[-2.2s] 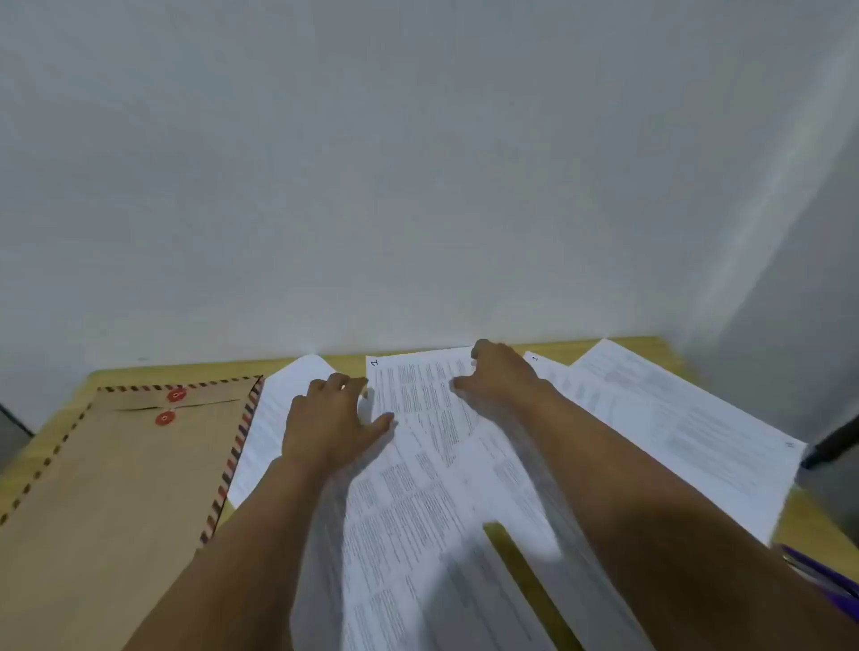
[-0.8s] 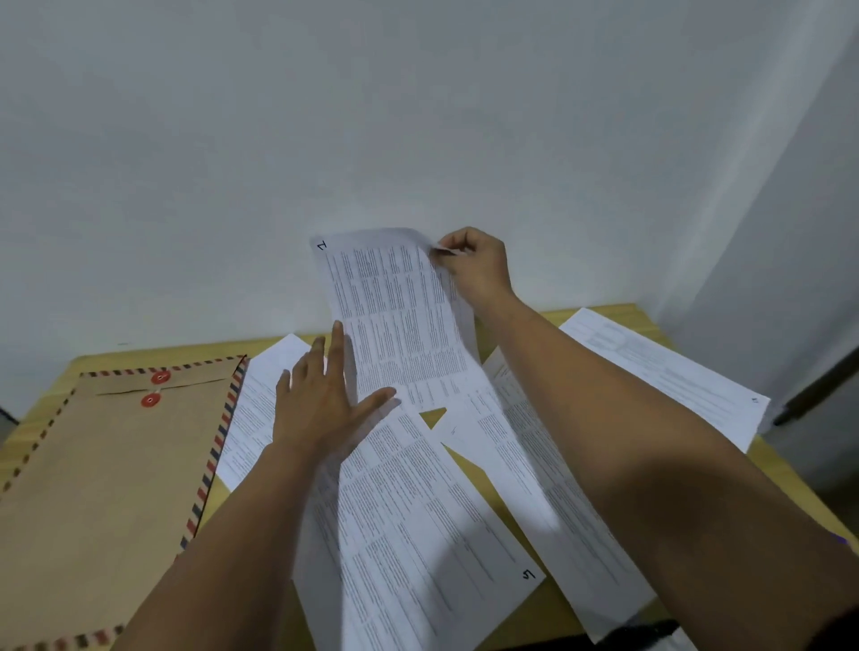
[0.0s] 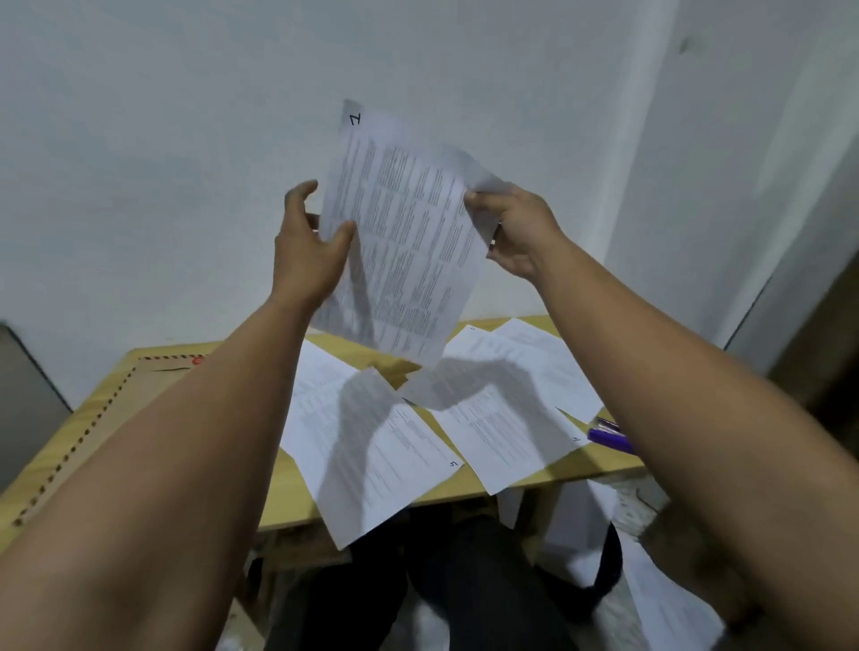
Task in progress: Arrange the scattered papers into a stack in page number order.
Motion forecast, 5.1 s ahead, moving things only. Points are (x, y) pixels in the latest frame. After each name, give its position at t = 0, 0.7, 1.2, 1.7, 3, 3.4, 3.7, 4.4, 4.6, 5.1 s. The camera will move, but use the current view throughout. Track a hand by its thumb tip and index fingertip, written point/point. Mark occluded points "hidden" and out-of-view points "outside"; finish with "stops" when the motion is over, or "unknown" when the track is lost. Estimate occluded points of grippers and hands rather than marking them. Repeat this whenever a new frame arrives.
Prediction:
printed sheet numbered 1: (400, 242) (411, 422) (330, 446) (246, 424) (225, 392) (235, 388) (258, 394) (270, 406) (273, 409) (283, 399)
printed sheet numbered 2: (309, 369) (309, 369) (309, 369) (309, 359) (298, 285) (349, 290) (364, 319) (394, 342) (398, 342) (423, 376)
left hand: (349, 220)/(317, 186) (383, 337)/(402, 311) (298, 366)/(317, 343) (208, 367)/(229, 345) (182, 335)/(199, 309) (206, 328)/(224, 298) (224, 333)/(237, 309) (245, 350)/(257, 327) (245, 353)/(261, 329) (252, 343)/(265, 319)
right hand: (463, 202)/(467, 190) (490, 350)/(486, 332) (398, 361)/(387, 348) (317, 349)/(319, 338) (333, 251)/(332, 250) (385, 248)/(383, 253) (410, 282)/(406, 288) (436, 302)/(436, 303) (443, 302)/(440, 302) (470, 336)/(486, 314)

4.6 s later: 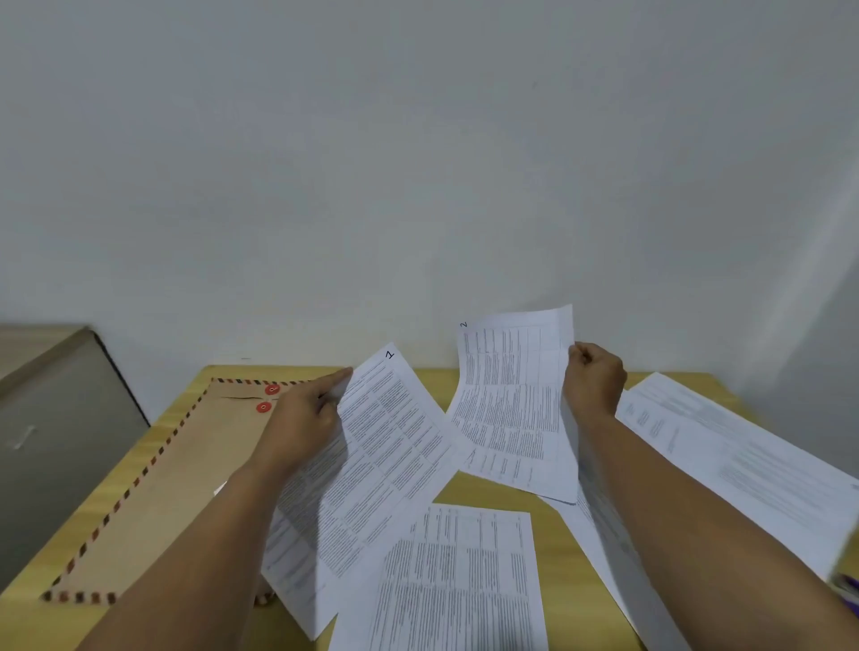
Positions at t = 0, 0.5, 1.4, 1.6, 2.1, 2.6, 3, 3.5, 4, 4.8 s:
printed sheet numbered 1: (356, 481) (370, 473) (412, 450) (416, 452) (420, 452) (424, 445) (426, 449) (426, 442) (431, 378) (440, 362)
printed sheet numbered 2: (515, 400) (548, 452) (569, 484) (570, 483) (571, 484) (570, 484) (570, 484) (572, 477) (643, 365) (671, 287)
left hand: (328, 401)/(350, 370) (339, 393)/(356, 361) (389, 378)/(407, 351) (392, 379)/(410, 352) (396, 379)/(416, 353) (399, 375)/(419, 348) (401, 378)/(418, 353) (400, 375)/(420, 348) (422, 311)/(444, 277) (395, 238)/(442, 171)
right hand: (579, 351)/(572, 349) (614, 402)/(636, 371) (571, 409)/(582, 389) (567, 411)/(578, 393) (570, 418)/(585, 410) (548, 396)/(560, 389) (547, 396)/(562, 388) (583, 369)/(574, 376) (660, 268)/(656, 260) (608, 160)/(611, 157)

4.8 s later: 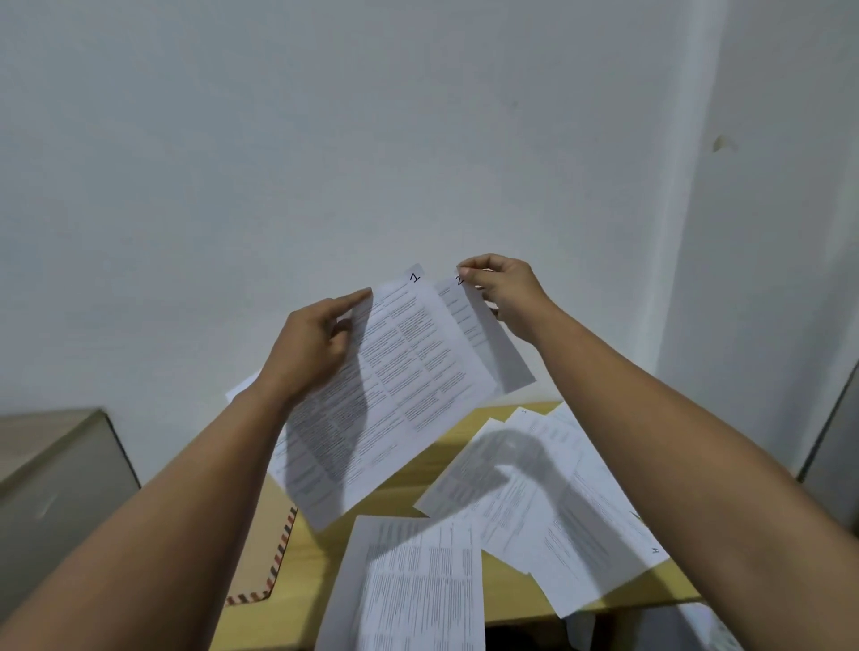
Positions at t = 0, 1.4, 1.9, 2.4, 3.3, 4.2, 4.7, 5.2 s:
printed sheet numbered 1: (373, 396) (375, 403) (371, 401) (365, 399) (399, 454) (406, 468) (396, 463) (401, 461)
printed sheet numbered 2: (476, 342) (473, 385) (450, 398) (394, 305) hidden hidden hidden hidden
printed sheet numbered 3: (557, 443) (557, 443) (557, 443) (557, 443) hidden (540, 433) stops
left hand: (341, 327)/(365, 289) (346, 340)/(364, 306) (346, 334)/(357, 315) (353, 328)/(369, 309) (379, 362)/(390, 356) (394, 410)/(399, 412) (387, 404)/(391, 407) (391, 403)/(396, 405)
right hand: (459, 274)/(460, 273) (435, 312)/(442, 306) (441, 313)/(445, 314) (443, 328)/(453, 331) (454, 341)/(454, 335) (527, 424)/(532, 407) (530, 431)/(540, 426) (528, 427)/(533, 416)

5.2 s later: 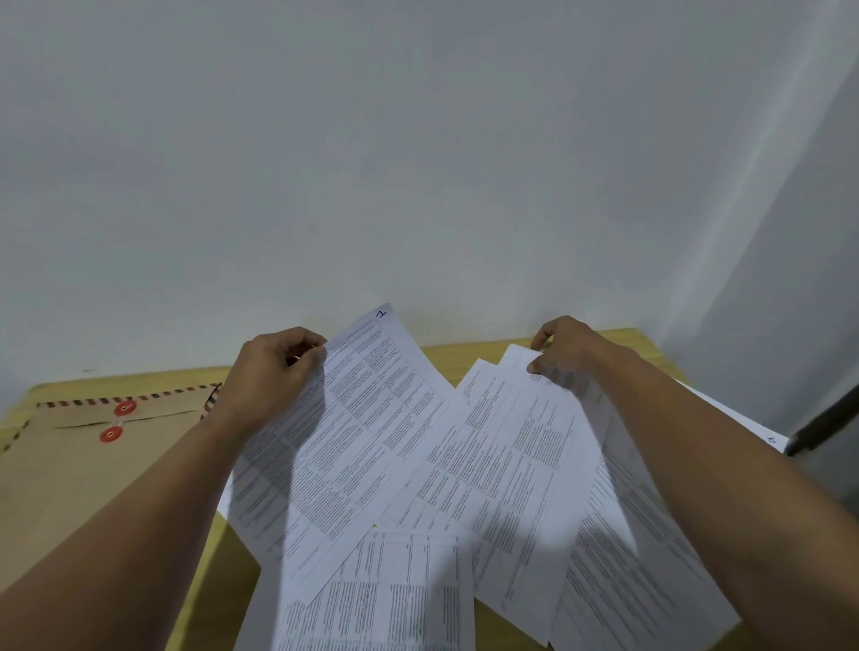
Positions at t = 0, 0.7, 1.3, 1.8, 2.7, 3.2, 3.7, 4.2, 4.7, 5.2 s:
printed sheet numbered 1: (338, 443) (303, 413) (246, 386) (268, 421) (298, 476) (305, 520) (359, 490) (398, 464) (398, 467) (361, 465)
printed sheet numbered 3: (564, 396) (580, 337) (568, 198) (494, 243) hidden hidden hidden hidden hidden hidden
printed sheet numbered 4: (638, 557) (638, 557) (638, 557) (638, 557) (638, 557) (638, 557) (638, 557) (657, 556) (640, 541) (718, 527)
left hand: (321, 348)/(330, 352) (281, 306)/(290, 313) (192, 248)/(213, 256) (185, 250)/(202, 251) (197, 342)/(217, 317) (232, 340)/(254, 300) (317, 346)/(339, 310) (386, 345)/(404, 306) (381, 333)/(401, 293) (323, 304)/(356, 250)
right hand: (531, 372)/(538, 354) (569, 269)/(566, 266) (610, 65)/(599, 61) (449, 138)/(438, 146) (393, 332)/(402, 276) (433, 329)/(420, 271) (623, 385)/(616, 370) (651, 557)/(701, 514) (654, 548)/(697, 507) (763, 386)/(777, 377)

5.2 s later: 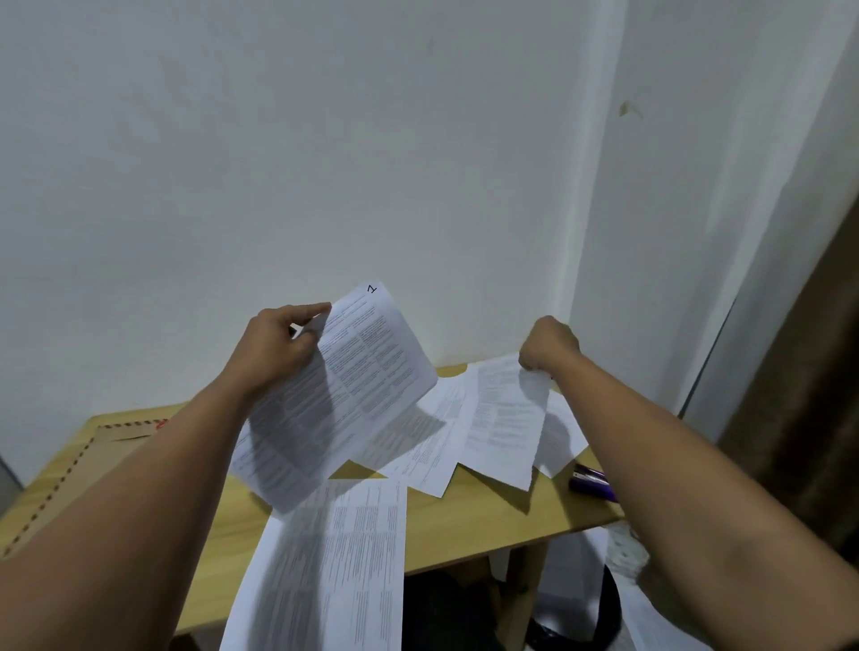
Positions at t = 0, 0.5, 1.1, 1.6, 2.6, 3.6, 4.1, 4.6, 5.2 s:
printed sheet numbered 1: (331, 396) (292, 379) (324, 397) (332, 401) (311, 371) (224, 536) (229, 525) (246, 454) (287, 439)
printed sheet numbered 4: (503, 423) (465, 322) (431, 373) hidden hidden hidden hidden hidden hidden
printed sheet numbered 5: (322, 575) (322, 575) (322, 575) (322, 575) (322, 575) outside outside (417, 442) (398, 402)
left hand: (315, 324)/(328, 303) (272, 306)/(290, 283) (296, 321)/(325, 303) (303, 329)/(318, 294) (277, 308)/(287, 297) (203, 435)/(213, 400) (203, 426)/(215, 388) (248, 376)/(276, 350) (274, 359)/(301, 334)
right hand: (536, 363)/(536, 356) (477, 256)/(471, 256) (380, 275)/(363, 294) (380, 273)/(352, 290) (363, 286)/(364, 260) (390, 547)/(424, 561) (399, 567)/(409, 536) (434, 365)/(411, 361) (377, 333)/(367, 326)

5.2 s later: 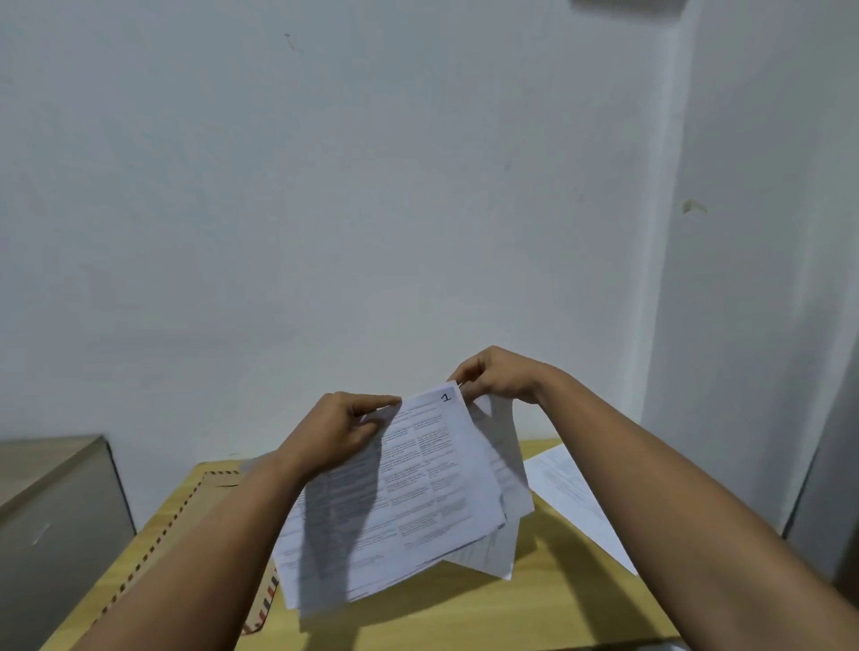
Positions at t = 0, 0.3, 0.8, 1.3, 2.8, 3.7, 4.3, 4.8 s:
printed sheet numbered 1: (383, 494) (379, 478) (386, 470) (397, 466) (451, 490) (432, 480) (429, 471) (414, 467)
printed sheet numbered 5: (497, 463) (484, 421) (478, 444) hidden hidden hidden hidden hidden
printed sheet numbered 6: (577, 497) (577, 497) (577, 497) (577, 497) (612, 460) (525, 424) hidden hidden
left hand: (376, 419)/(400, 399) (358, 413)/(372, 388) (366, 409)/(378, 384) (368, 408)/(379, 382) (446, 426)/(459, 419) (402, 383)/(416, 375) (392, 388)/(405, 381) (377, 393)/(384, 378)
right hand: (462, 402)/(453, 396) (479, 389)/(479, 387) (447, 380)/(440, 385) (444, 377)/(432, 379) (637, 418)/(635, 422) (485, 353)/(472, 368) (462, 355)/(450, 373) (452, 382)/(452, 362)

